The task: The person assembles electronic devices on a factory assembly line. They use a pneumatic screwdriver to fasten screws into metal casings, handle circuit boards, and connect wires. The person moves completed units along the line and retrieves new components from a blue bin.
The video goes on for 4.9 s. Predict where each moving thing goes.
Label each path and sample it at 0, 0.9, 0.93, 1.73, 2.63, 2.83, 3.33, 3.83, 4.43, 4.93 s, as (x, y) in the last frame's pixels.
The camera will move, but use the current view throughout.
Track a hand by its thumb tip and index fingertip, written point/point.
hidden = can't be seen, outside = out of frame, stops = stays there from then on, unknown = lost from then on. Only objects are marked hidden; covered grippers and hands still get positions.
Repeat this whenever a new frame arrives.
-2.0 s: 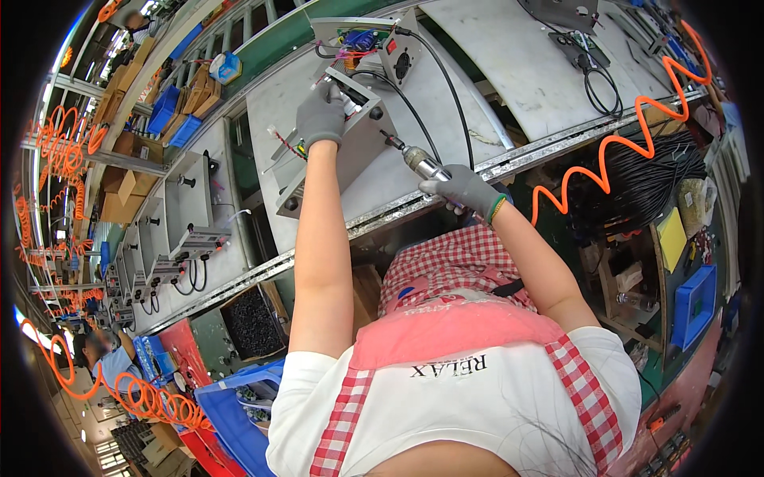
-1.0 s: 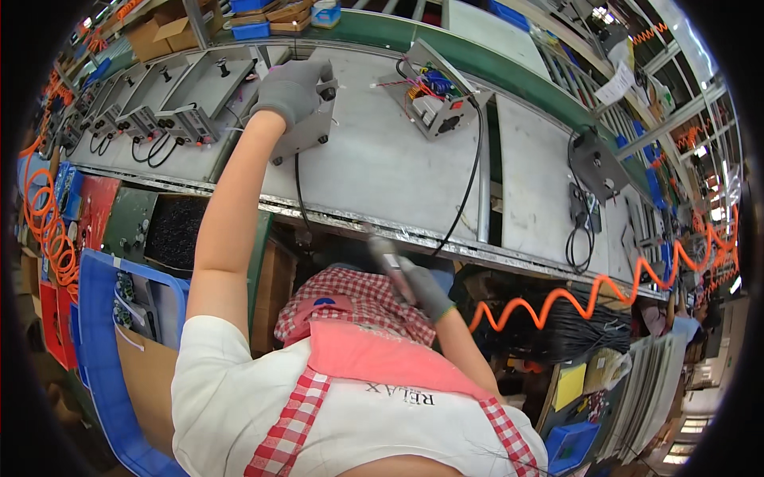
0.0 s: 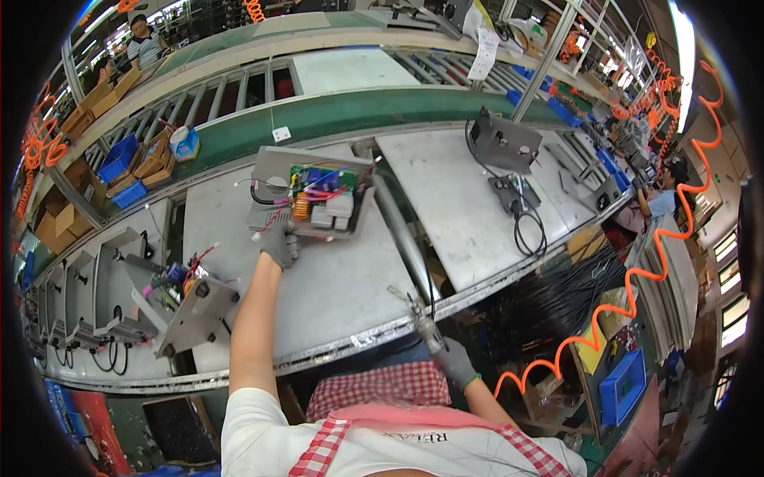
silver pneumatic screwdriver: (430, 334) (415, 363) (411, 367) (383, 386) (375, 364) (373, 359) (375, 359) (372, 359) (377, 365) (387, 376)
grey metal welder chassis: (313, 194) (346, 268) (346, 268) (346, 268) (346, 268) (349, 268) (348, 266) (348, 264) (343, 263) (314, 255)
left hand: (292, 223)/(294, 228) (343, 326)/(346, 319) (337, 328)/(341, 321) (315, 339)/(327, 346) (294, 328)/(301, 326) (294, 317)/(303, 321) (302, 320)/(307, 324) (304, 320)/(310, 321) (294, 327)/(302, 322) (302, 325)/(308, 318)
right hand: (429, 342)/(433, 352) (424, 376)/(422, 380) (421, 379)/(420, 383) (389, 395)/(389, 391) (375, 370)/(381, 375) (371, 377)/(382, 375) (371, 376)/(380, 373) (367, 374)/(383, 374) (377, 384)/(384, 381) (386, 400)/(392, 391)

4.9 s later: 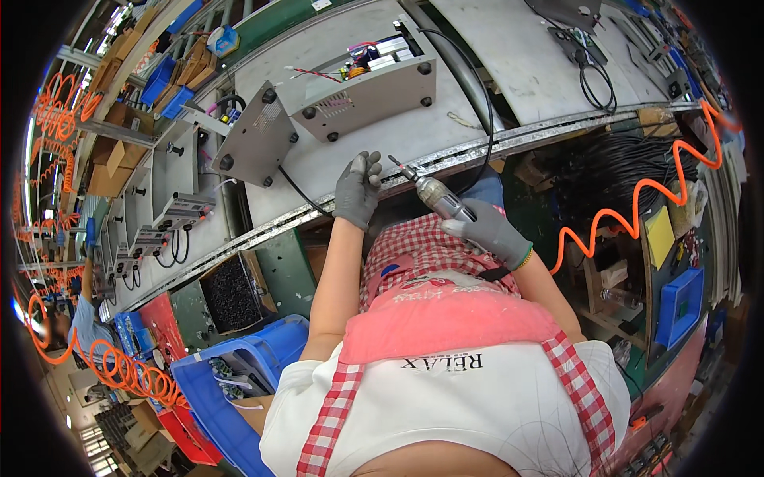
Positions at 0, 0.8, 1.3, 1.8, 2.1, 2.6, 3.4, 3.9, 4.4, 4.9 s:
silver pneumatic screwdriver: (444, 200) (449, 171) (454, 144) (465, 144) (463, 143) (464, 144) (478, 161) (545, 166) (550, 124) (546, 143)
grey metal welder chassis: (364, 87) (364, 87) (380, 92) (389, 95) (391, 96) (390, 93) (374, 86) (381, 83) (368, 75) (368, 75)
left hand: (357, 157)/(365, 152) (395, 126)/(400, 136) (381, 46)/(376, 46) (389, 51)/(385, 49) (391, 51)/(388, 49) (392, 50)/(392, 49) (348, 108)/(325, 107) (399, 36)/(394, 33) (164, 161)/(159, 157) (196, 376)/(191, 376)
right hand: (442, 226)/(451, 222) (446, 186)/(452, 197) (451, 151)/(455, 167) (456, 155)/(465, 170) (458, 153)/(466, 169) (464, 148)/(465, 166) (486, 186)/(489, 179) (546, 159)/(557, 155) (547, 131)/(558, 128) (547, 130)/(552, 121)

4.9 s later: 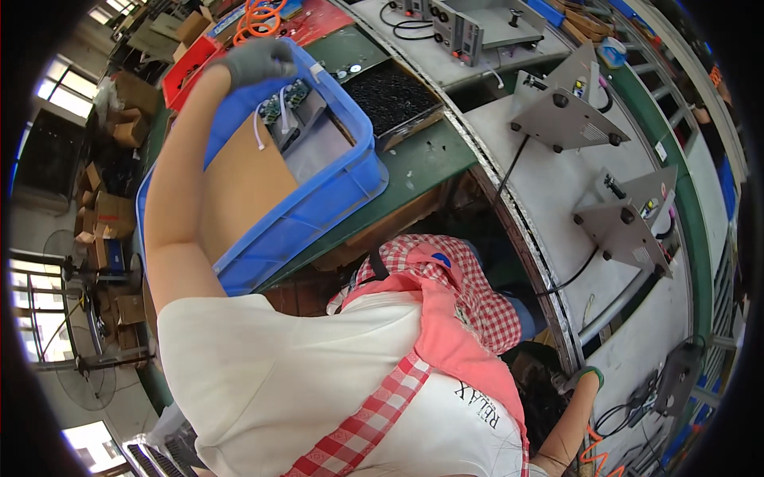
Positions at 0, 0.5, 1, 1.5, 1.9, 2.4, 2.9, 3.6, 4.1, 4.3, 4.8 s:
grey NBC-250 front panel: (301, 113) (301, 113) (289, 109) (256, 95) (237, 61) (656, 156) (634, 226) (633, 200) (676, 205) (715, 229) (679, 61)
grey NBC-250 front panel: hidden hidden (267, 118) (236, 143) (185, 113) (541, 205) (581, 381) (663, 214) (667, 208) stops
left hand: (291, 70)/(286, 64) (293, 151)/(287, 139) (280, 143)/(275, 135) (238, 106)/(243, 105) (211, 24)/(222, 32) (526, 177)/(515, 149) (578, 220)/(557, 205) (548, 191)/(535, 176) (564, 178)/(587, 163) (606, 167)/(642, 151) unknown
right hand: (575, 382)/(583, 385) (568, 385)/(576, 388) (568, 385)/(575, 388) (577, 384)/(585, 386) (580, 297)/(587, 287) (599, 179)/(545, 120) (609, 371)/(621, 346) (688, 214)/(684, 209) (685, 216)/(699, 210) (685, 229)/(682, 192) (717, 131)/(703, 88)

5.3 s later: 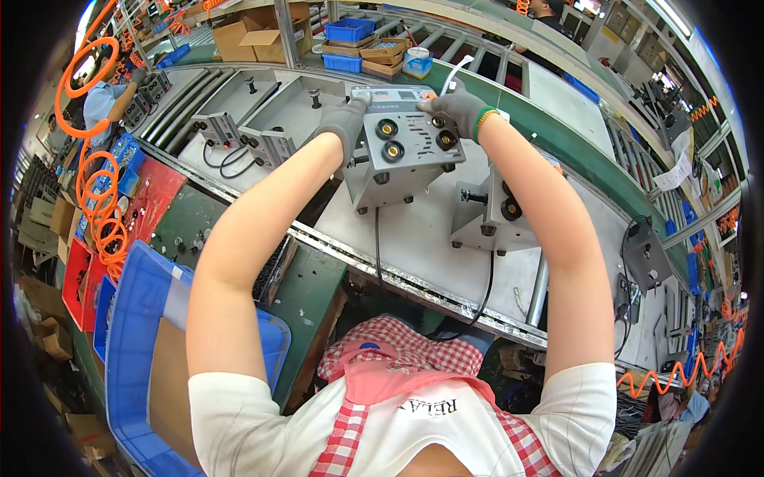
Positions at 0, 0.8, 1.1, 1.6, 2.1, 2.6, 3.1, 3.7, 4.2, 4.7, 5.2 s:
silver pneumatic screwdriver: hidden (554, 359) (554, 359) (564, 359) (623, 364) (412, 416) (416, 393) (524, 135) (474, 96) (453, 89) (580, 158)
grey metal welder chassis: (392, 176) (395, 187) (405, 216) (402, 214) (407, 220) (407, 220) (407, 220) (416, 220) (421, 220) (419, 220) (414, 224)
grey NBC-250 front panel: (406, 125) (415, 145) (447, 182) (415, 168) (413, 183) (413, 183) (413, 183) (415, 177) (422, 174) stops
left hand: (361, 98)/(358, 114) (339, 139)/(356, 135) (350, 165)/(364, 157) (340, 164)/(351, 160) (336, 216)/(336, 208) (387, 269)/(400, 270) (393, 262)/(410, 263) (357, 184)/(371, 190) (396, 165)/(410, 174) (395, 162)/(407, 173) (348, 229)/(352, 226)
right hand: (417, 106)/(445, 84) (456, 366)/(445, 344) (517, 384)/(534, 387) (552, 352)/(558, 352) (660, 364)/(669, 342) (515, 348)/(549, 306) (490, 330)/(524, 291) (529, 101)/(503, 85) (455, 73)/(465, 52) (441, 63)/(435, 58) (582, 111)/(554, 93)

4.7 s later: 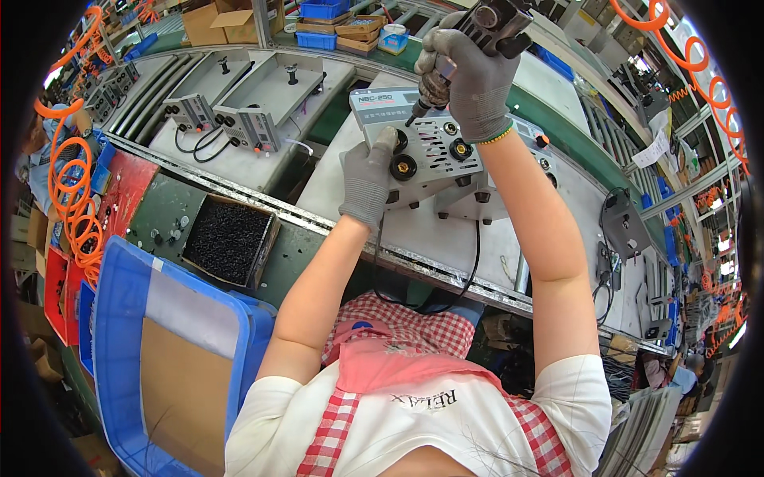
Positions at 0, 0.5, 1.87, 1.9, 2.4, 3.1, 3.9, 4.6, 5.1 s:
silver pneumatic screwdriver: (463, 54) (596, 122) (572, 275) (571, 273) (614, 231) (616, 123) (617, 130) (589, 106) (588, 109)
grey metal welder chassis: (476, 202) (476, 202) (476, 202) (476, 202) (476, 202) (499, 208) (499, 212) (491, 207) (486, 205)
grey NBC-250 front panel: (535, 153) (535, 153) (535, 153) (535, 153) (535, 153) (526, 161) (526, 166) (522, 164) (515, 161)
left hand: (389, 128)/(400, 141) (335, 202)/(339, 200) (456, 223)/(473, 228) (456, 223)/(474, 229) (466, 206)/(466, 212) (479, 197)/(469, 198) (480, 195)/(474, 207) (492, 162)/(478, 164) (468, 150)/(478, 156)
right hand: (451, 28)/(442, 24) (592, 82)/(567, 64) (571, 247)/(587, 215) (572, 245)/(587, 214) (620, 198)/(618, 175) (592, 103)/(592, 96) (595, 107)/(591, 102) (565, 82)/(562, 86) (565, 83)/(563, 88)

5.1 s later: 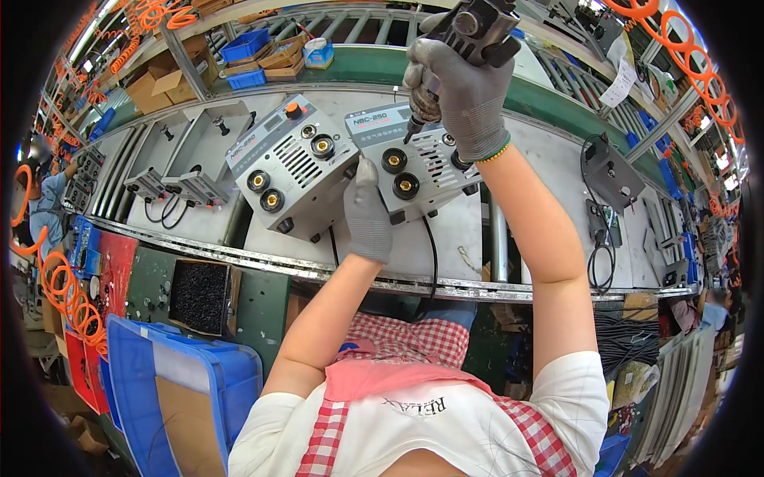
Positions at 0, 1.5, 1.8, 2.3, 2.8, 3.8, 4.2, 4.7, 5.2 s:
silver pneumatic screwdriver: (451, 60) (432, 63) (430, 58) (421, 57) (454, 345) (416, 330) (403, 329) (387, 330) (356, 291)
grey NBC-250 front panel: (291, 157) (291, 157) (291, 157) (291, 157) (291, 157) (291, 157) (291, 157) (291, 157) (280, 170)
left hand: (366, 159)/(389, 158) (361, 153)/(385, 159) (363, 151)/(382, 160) (360, 150)/(385, 157) (426, 321)/(439, 311) (331, 275)/(334, 266) (338, 275)/(344, 281) (316, 275)/(336, 276) (253, 185)/(268, 167)
right hand: (423, 42)/(425, 48) (401, 46)/(408, 46) (400, 40)/(406, 44) (387, 49)/(390, 42) (423, 323)/(445, 309) (415, 357)/(420, 353) (402, 362)/(414, 345) (389, 367)/(397, 348) (351, 317)/(363, 314)

